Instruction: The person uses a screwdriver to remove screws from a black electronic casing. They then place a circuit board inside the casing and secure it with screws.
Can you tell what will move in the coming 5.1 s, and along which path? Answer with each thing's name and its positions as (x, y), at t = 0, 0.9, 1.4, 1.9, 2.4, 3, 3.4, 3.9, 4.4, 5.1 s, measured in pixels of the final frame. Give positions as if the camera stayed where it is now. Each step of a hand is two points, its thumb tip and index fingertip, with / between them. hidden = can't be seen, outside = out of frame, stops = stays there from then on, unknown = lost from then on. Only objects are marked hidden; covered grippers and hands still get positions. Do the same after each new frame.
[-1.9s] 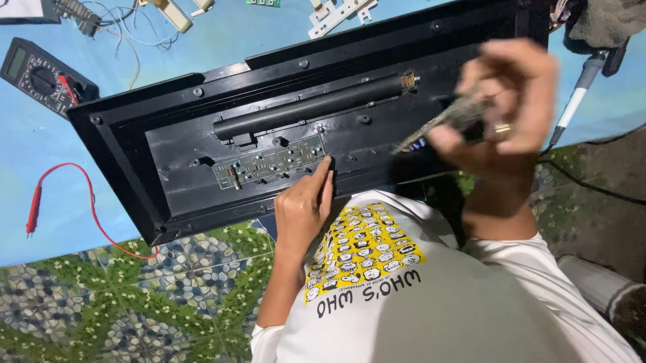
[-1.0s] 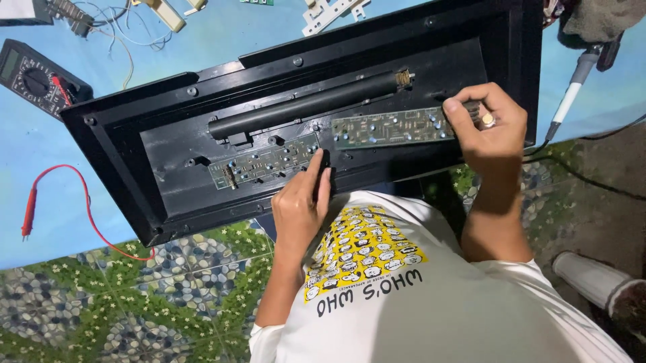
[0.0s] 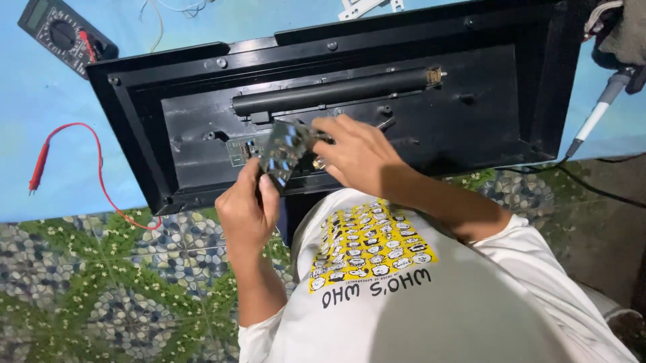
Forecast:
green circuit board with blue capacitors: (285, 150) (266, 146) (259, 145) (258, 144) (279, 140) (266, 141) (275, 140) (277, 140) (278, 139) (291, 139)
green circuit board with white outline: (275, 150) (330, 136) (331, 136) (340, 136) (404, 123) (409, 118) (407, 119) (407, 122) stops
small screwdriver with gold cap: (353, 144) (400, 134) (389, 137) (399, 145) (443, 139) (446, 126) (441, 128) (440, 133) stops
left hand: (266, 175)/(263, 157) (248, 155)/(243, 143) (248, 161)/(237, 139) (248, 157)/(234, 139) (263, 143)/(254, 130) (240, 142)/(258, 126) (276, 131)/(282, 124) (285, 137)/(291, 129) (288, 142)/(292, 137) (301, 144)/(301, 138)
right hand: (321, 160)/(316, 146) (354, 144)/(356, 130) (346, 139)/(352, 131) (360, 131)/(363, 132) (425, 120)/(428, 121) (428, 113)/(431, 112) (426, 115)/(427, 114) stops

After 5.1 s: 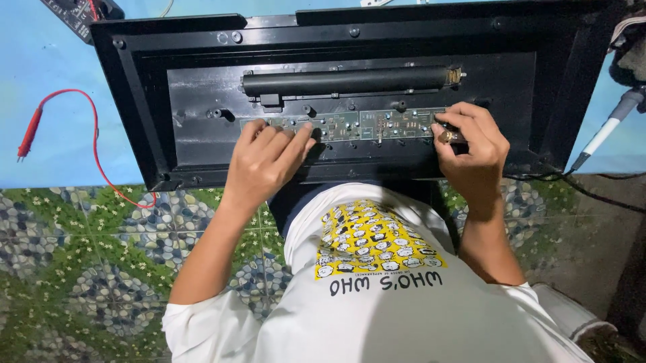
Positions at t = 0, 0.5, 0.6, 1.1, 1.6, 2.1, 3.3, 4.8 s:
green circuit board with blue capacitors: (300, 128) (297, 130) (298, 131) (286, 132) stops
small screwdriver with gold cap: (451, 137) (466, 127) (462, 132) (456, 131) (449, 132) (448, 132) (478, 141) (493, 140)
left hand: (309, 135)/(309, 129) (296, 133)/(297, 130) (292, 130)/(293, 129) (252, 131)/(247, 121) (210, 137)/(214, 121) (174, 136)/(201, 132) (222, 136)/(232, 120) (249, 126)/(243, 110)
right hand: (435, 119)/(438, 113) (443, 118)/(450, 110) (438, 120)/(446, 113) (435, 117)/(441, 111) (433, 124)/(438, 110) (435, 123)/(439, 112) (459, 142)/(475, 116) (480, 137)/(478, 120)

